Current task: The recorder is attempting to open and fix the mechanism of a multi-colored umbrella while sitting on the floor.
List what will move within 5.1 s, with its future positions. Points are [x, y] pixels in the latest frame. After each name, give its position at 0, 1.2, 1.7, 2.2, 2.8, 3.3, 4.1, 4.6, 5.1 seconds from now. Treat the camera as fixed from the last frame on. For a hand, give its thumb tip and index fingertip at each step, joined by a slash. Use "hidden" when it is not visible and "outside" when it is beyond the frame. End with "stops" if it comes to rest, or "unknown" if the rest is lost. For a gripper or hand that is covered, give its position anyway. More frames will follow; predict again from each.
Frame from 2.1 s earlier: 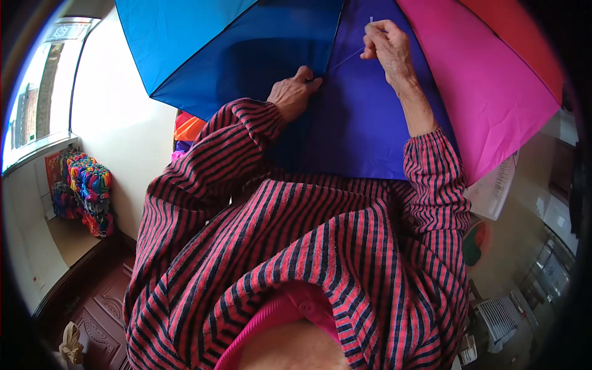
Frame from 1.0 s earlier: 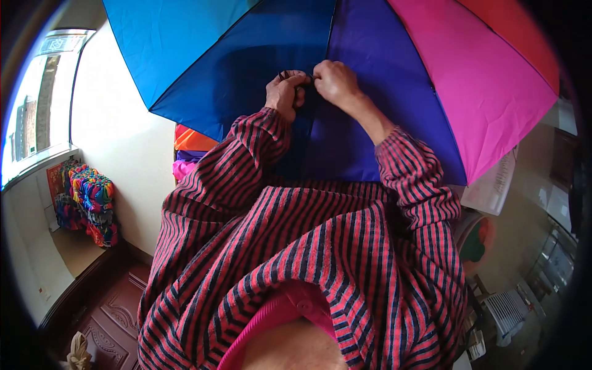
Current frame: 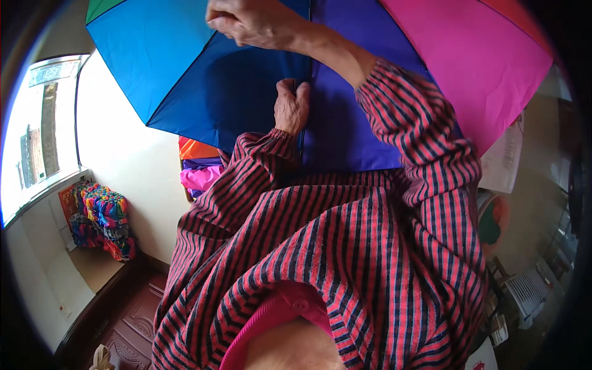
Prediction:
multi-colored umbrella: [314, 60] [322, 37] [325, 35] [323, 34] [327, 33] [324, 37] [326, 37] [326, 33] [326, 30]
sewing needle with thread: [207, 20] outside outside [308, 5] outside [319, 2] [315, 4] [317, 5] outside
small black thread snips: hidden hidden [275, 11] [272, 11] [275, 13] [273, 15] [274, 15] [281, 8] [287, 7]
left hand: [305, 84]/[296, 82] [281, 25]/[282, 22] [295, 9]/[295, 7] [293, 6]/[294, 8] [294, 7]/[297, 12] [292, 9]/[295, 12] [294, 11]/[296, 13] [298, 8]/[299, 9] [307, 10]/[301, 8]
right hand: [216, 11]/[218, 12] outside [324, 3]/[326, 7] [318, 11]/[320, 12] [326, 5]/[326, 7] [326, 6]/[326, 6] [324, 9]/[324, 9] [323, 8]/[323, 8] outside

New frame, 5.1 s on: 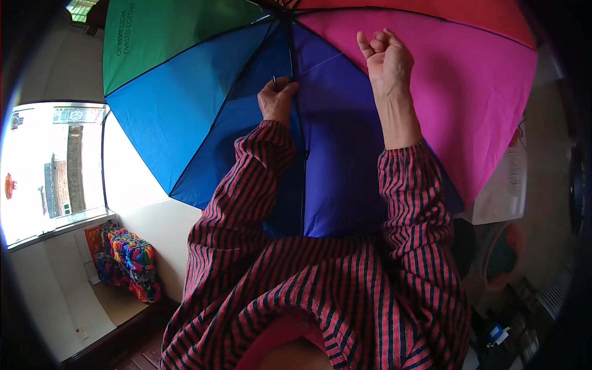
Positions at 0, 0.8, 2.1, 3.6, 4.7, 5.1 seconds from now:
multi-colored umbrella: [313, 100] [308, 100] [312, 100] [306, 97] [313, 98] [300, 104]
sewing needle with thread: [360, 46] [299, 77] [301, 76] [294, 66] [287, 65] [233, 44]
right hand: [356, 29]/[351, 30] [307, 77]/[307, 77] [306, 75]/[305, 73] [300, 73]/[303, 74] [287, 69]/[290, 70] [234, 42]/[241, 44]

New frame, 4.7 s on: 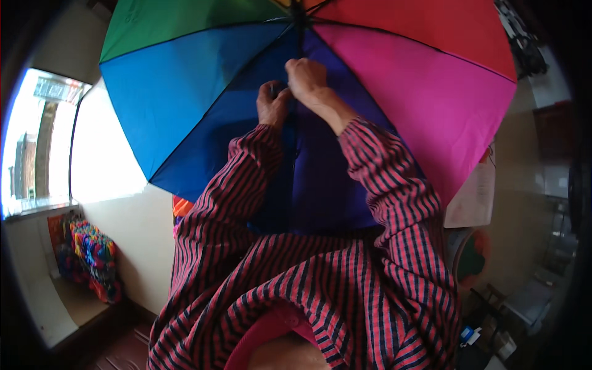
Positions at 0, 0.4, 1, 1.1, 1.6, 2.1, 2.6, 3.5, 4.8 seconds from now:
multi-colored umbrella: [305, 102] [293, 105] [295, 103] [295, 101] [298, 103] [297, 102] [296, 101] [298, 101] [297, 106]
sewing needle with thread: [287, 67] [262, 33] [291, 71] [282, 73] [299, 59] [292, 50] [288, 39] [271, 48] [203, 111]
small black thread snips: [274, 91] [276, 87] [255, 78] [254, 77] [264, 81] [288, 89] [278, 74] [276, 80] hidden
left hand: [285, 89]/[274, 83] [291, 91]/[274, 76] [275, 73]/[277, 73] [271, 69]/[274, 69] [282, 77]/[281, 78] [292, 87]/[289, 79] [288, 77]/[286, 72] [289, 77]/[286, 81] [287, 82]/[287, 84]
right hand: [287, 70]/[289, 72] [265, 31]/[269, 35] [299, 69]/[301, 67] [289, 75]/[290, 72] [302, 53]/[302, 56] [291, 42]/[293, 46] [288, 40]/[290, 40] [270, 44]/[273, 48] [213, 122]/[214, 117]

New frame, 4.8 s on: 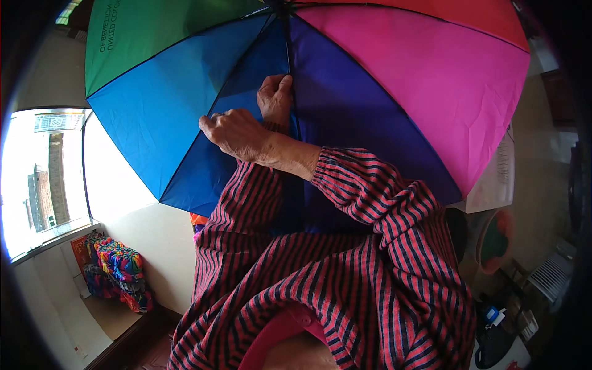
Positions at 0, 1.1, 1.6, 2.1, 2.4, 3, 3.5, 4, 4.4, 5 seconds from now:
multi-colored umbrella: [303, 100] [309, 130] [320, 99] [320, 100] [314, 122] [313, 135] [311, 134] [308, 133] stops
sewing needle with thread: [202, 123] [390, 83] [366, 114] [372, 101] [345, 105] [309, 143] [306, 139] [311, 135] stops
left hand: [289, 76]/[289, 78] [231, 110]/[222, 108] [312, 148]/[298, 142] [308, 148]/[298, 144] [308, 148]/[302, 144] [304, 150]/[303, 149] [299, 147]/[303, 145] [293, 144]/[295, 145] stops
right hand: [214, 132]/[214, 128] [390, 87]/[391, 85] [373, 121]/[371, 117] [374, 99]/[374, 98] [356, 98]/[357, 98] [315, 148]/[317, 146] [315, 142]/[316, 142] [317, 141]/[318, 139] [314, 140]/[319, 140] [318, 144]/[321, 145]

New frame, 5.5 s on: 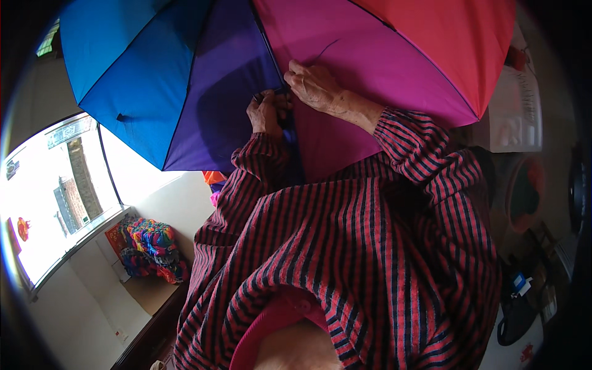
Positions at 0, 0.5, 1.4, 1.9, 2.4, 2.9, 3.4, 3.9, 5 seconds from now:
sewing needle with thread: [285, 77] [288, 73] [286, 84] [284, 85] [281, 82] [282, 79] [288, 41] [285, 86] [250, 92]
left hand: [271, 90]/[274, 90] [279, 88]/[283, 89] [284, 94]/[283, 90] [284, 92]/[283, 89] [276, 90]/[280, 89] [273, 90]/[278, 91] [284, 93]/[282, 92] [286, 94]/[284, 90] [273, 91]/[270, 91]
right hand: [284, 82]/[298, 84] [286, 77]/[294, 77] [291, 88]/[294, 85] [293, 86]/[295, 85] [287, 85]/[292, 84] [285, 80]/[289, 78] [287, 40]/[292, 49] [291, 85]/[295, 85] [258, 90]/[261, 87]

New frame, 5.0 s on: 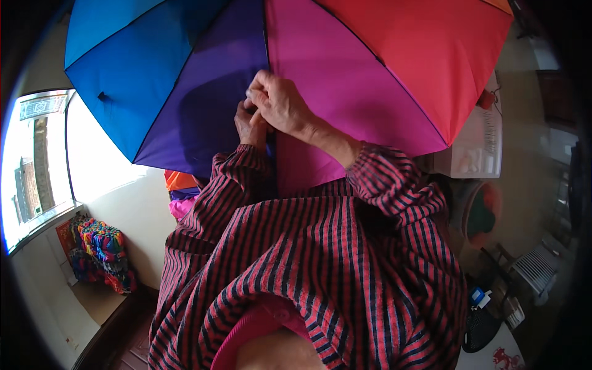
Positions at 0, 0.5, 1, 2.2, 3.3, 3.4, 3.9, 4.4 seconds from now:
sewing needle with thread: [248, 94] [265, 69] [265, 93] [260, 59] [265, 82] [262, 76] [241, 57] [197, 75]
small black thread snips: hidden [241, 95] [238, 100] hidden [252, 96] [259, 97] hidden hidden
left hand: [261, 100]/[258, 100] [259, 93]/[259, 94] [256, 92]/[257, 95] [262, 117]/[273, 99] [265, 97]/[266, 102] [267, 95]/[266, 100] [272, 96]/[264, 96] [273, 101]/[269, 102]
right hand: [255, 94]/[259, 92] [268, 71]/[271, 70] [266, 92]/[268, 90] [265, 54]/[266, 57] [270, 76]/[269, 78] [264, 70]/[265, 72] [244, 47]/[244, 48] [208, 84]/[211, 85]

